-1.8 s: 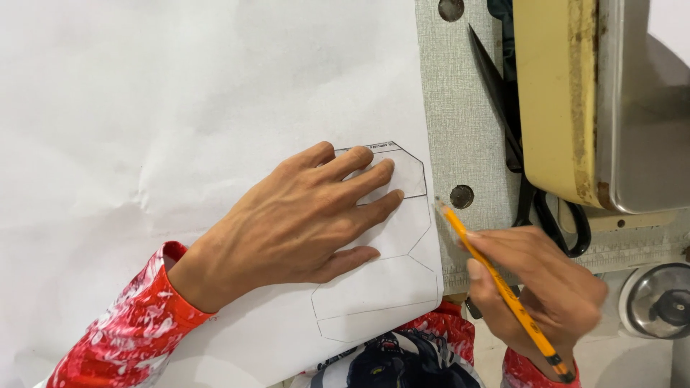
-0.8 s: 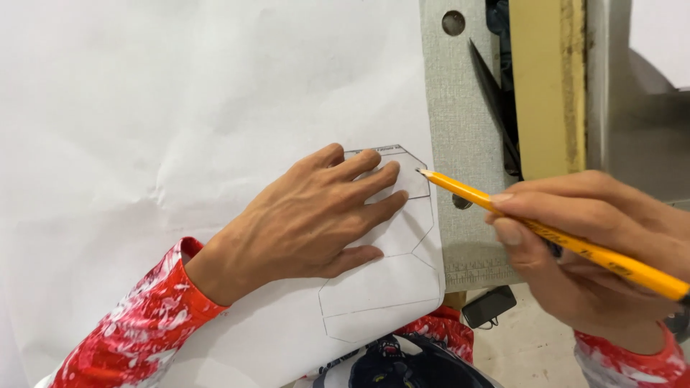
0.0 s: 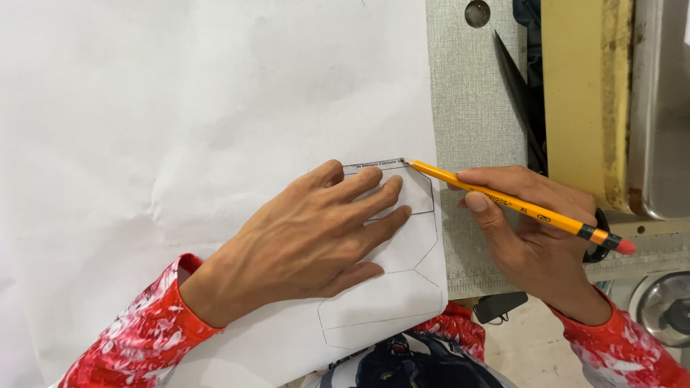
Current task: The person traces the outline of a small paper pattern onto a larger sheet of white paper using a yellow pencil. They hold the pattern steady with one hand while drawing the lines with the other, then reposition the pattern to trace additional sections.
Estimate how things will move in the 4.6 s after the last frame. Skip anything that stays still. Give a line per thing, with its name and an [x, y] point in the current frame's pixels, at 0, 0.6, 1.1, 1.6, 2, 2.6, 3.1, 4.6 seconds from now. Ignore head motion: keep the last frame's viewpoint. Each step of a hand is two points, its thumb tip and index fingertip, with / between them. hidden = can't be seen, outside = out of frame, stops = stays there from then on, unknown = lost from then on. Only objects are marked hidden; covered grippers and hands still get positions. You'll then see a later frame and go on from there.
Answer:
yellow pencil: [517, 205] [519, 205] [543, 236] [527, 216] [547, 236] [515, 208] [452, 209] [446, 206]
small paper pattern piece: [379, 191] [379, 191] [380, 189] [379, 188] [381, 187] [380, 187] [381, 190] [363, 195]
left hand: [383, 272]/[401, 208] [383, 271]/[402, 206] [385, 272]/[398, 208] [385, 270]/[401, 207] [387, 270]/[399, 208] [387, 269]/[404, 208] [383, 248]/[407, 210] [428, 267]/[401, 193]
right hand: [469, 193]/[465, 176] [470, 190]/[465, 177] [494, 212]/[487, 199] [476, 197]/[471, 185] [502, 213]/[493, 200] [469, 194]/[464, 178] [435, 207]/[426, 204] [433, 204]/[421, 202]

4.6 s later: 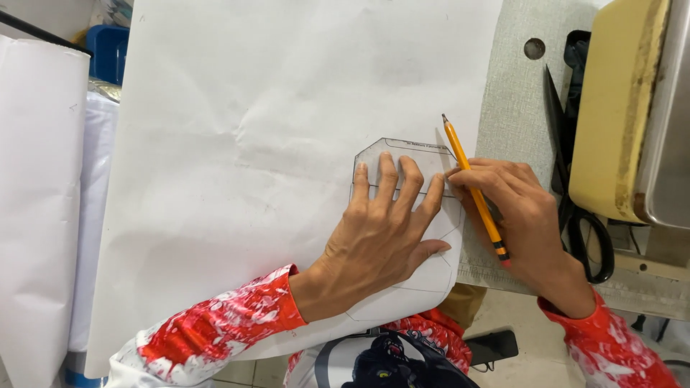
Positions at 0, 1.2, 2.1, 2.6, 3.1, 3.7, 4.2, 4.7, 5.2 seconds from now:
yellow pencil: [475, 191] [479, 134] [554, 147] [523, 140] [480, 125] [434, 95] [425, 95] [455, 77] [458, 80]
right hand: [465, 189]/[456, 182] [451, 135]/[435, 129] [503, 138]/[489, 141] [478, 135]/[464, 134] [440, 125]/[426, 127] [400, 104]/[391, 122] [392, 107]/[386, 124] [417, 89]/[410, 107] [419, 91]/[411, 110]

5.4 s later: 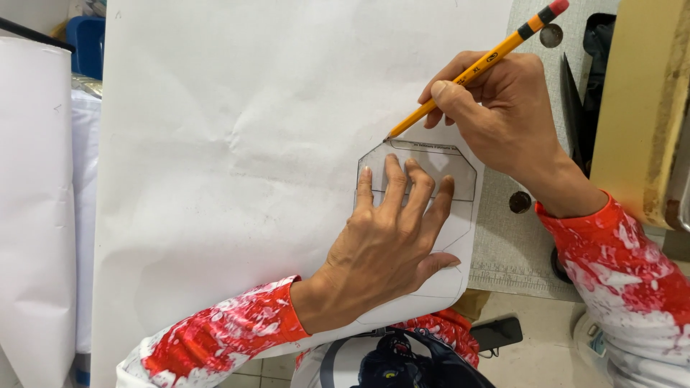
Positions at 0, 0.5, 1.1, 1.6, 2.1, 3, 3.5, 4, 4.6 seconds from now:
yellow pencil: [475, 71] [480, 70] [463, 148] [440, 172] [420, 185] [316, 247] [328, 261] [335, 244] [332, 259]
left hand: [458, 261]/[443, 174] [458, 261]/[444, 176] [456, 239]/[448, 175] [387, 180]/[411, 161] [374, 164]/[392, 164] [346, 190]/[341, 180] [354, 207]/[353, 206] [360, 194]/[359, 194] [354, 204]/[356, 202]
right hand: [435, 83]/[425, 106] [439, 83]/[428, 104] [443, 149]/[433, 153] [430, 178]/[430, 180] [426, 182]/[411, 171] [440, 183]/[380, 186] [434, 185]/[381, 187] stops

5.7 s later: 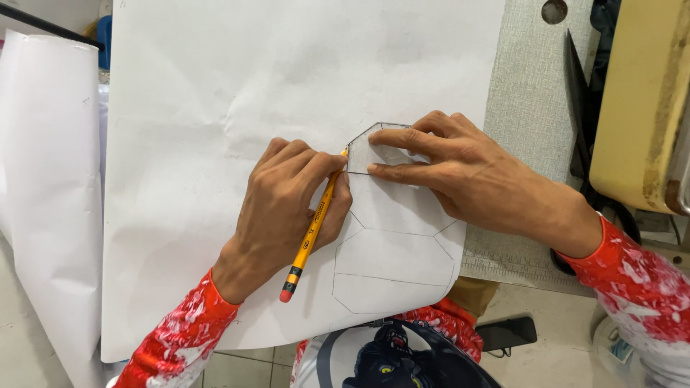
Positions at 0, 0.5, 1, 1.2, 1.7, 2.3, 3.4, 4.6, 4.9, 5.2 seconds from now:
yellow pencil: [316, 223] [312, 249] [314, 239] [317, 227] [314, 103] [368, 52] [388, 72] [383, 106] stops
small paper pattern piece: [403, 152] [403, 151] [404, 152] [405, 152] [436, 125] [418, 120] [433, 119] [425, 129] stops
left hand: [342, 171]/[341, 172] [340, 195]/[339, 196] [343, 187]/[341, 186] [345, 175]/[344, 175] [350, 85]/[347, 51] [417, 99]/outside [421, 121]/[428, 2] [412, 141]/[440, 62] stops
right hand: [426, 168]/[371, 169] [422, 169]/[370, 170] [424, 172]/[372, 170] [424, 169]/[372, 170] [430, 134]/[415, 99] [416, 129]/[454, 99] [443, 120]/[447, 95] [436, 141]/[442, 111] stops

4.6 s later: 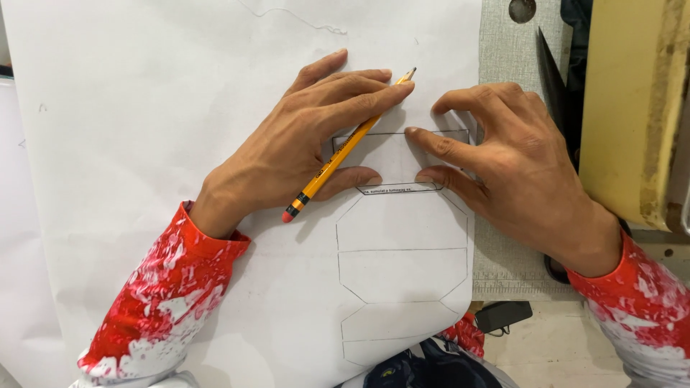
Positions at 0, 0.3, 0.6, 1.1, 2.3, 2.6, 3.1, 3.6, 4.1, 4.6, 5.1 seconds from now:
yellow pencil: [350, 144] [348, 143] [348, 142] [350, 140] [350, 143] [350, 142] [350, 141] [363, 182] stops
left hand: [388, 178]/[408, 89] [388, 175]/[405, 90] [387, 174]/[405, 89] [388, 172]/[408, 89] [390, 174]/[409, 90] [387, 174]/[409, 88] [389, 177]/[408, 90] [395, 172]/[438, 140] [388, 163]/[442, 146] [387, 160]/[435, 148] [391, 167]/[435, 144]
right hand: [414, 169]/[416, 136] [414, 170]/[417, 135] [414, 169]/[418, 135] [413, 170]/[418, 134] [415, 173]/[418, 136] [415, 170]/[417, 136] [414, 172]/[418, 136] [417, 175]/[423, 140] [420, 172]/[429, 140] [418, 174]/[440, 138] [419, 177]/[440, 143]

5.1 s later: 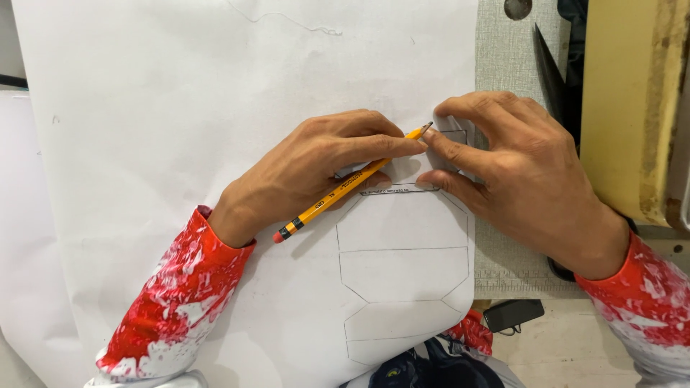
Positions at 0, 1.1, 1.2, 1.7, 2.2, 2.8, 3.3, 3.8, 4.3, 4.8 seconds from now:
yellow pencil: [354, 182] [354, 183] [354, 183] [353, 186] [352, 185] [358, 194] [358, 206] [526, 286] outside [562, 273]
left hand: [386, 168]/[427, 145] [388, 173]/[424, 148] [387, 173]/[425, 148] [386, 169]/[422, 154] [384, 169]/[426, 154] [391, 171]/[431, 157] [382, 151]/[417, 121] [360, 184]/[433, 187] [361, 182]/[436, 181] [368, 185]/[440, 183]
right hand: [415, 177]/[435, 143] [417, 178]/[432, 141] [416, 178]/[432, 141] [417, 177]/[433, 141] [416, 175]/[432, 145] [414, 157]/[426, 131] [443, 188]/[448, 172] unknown

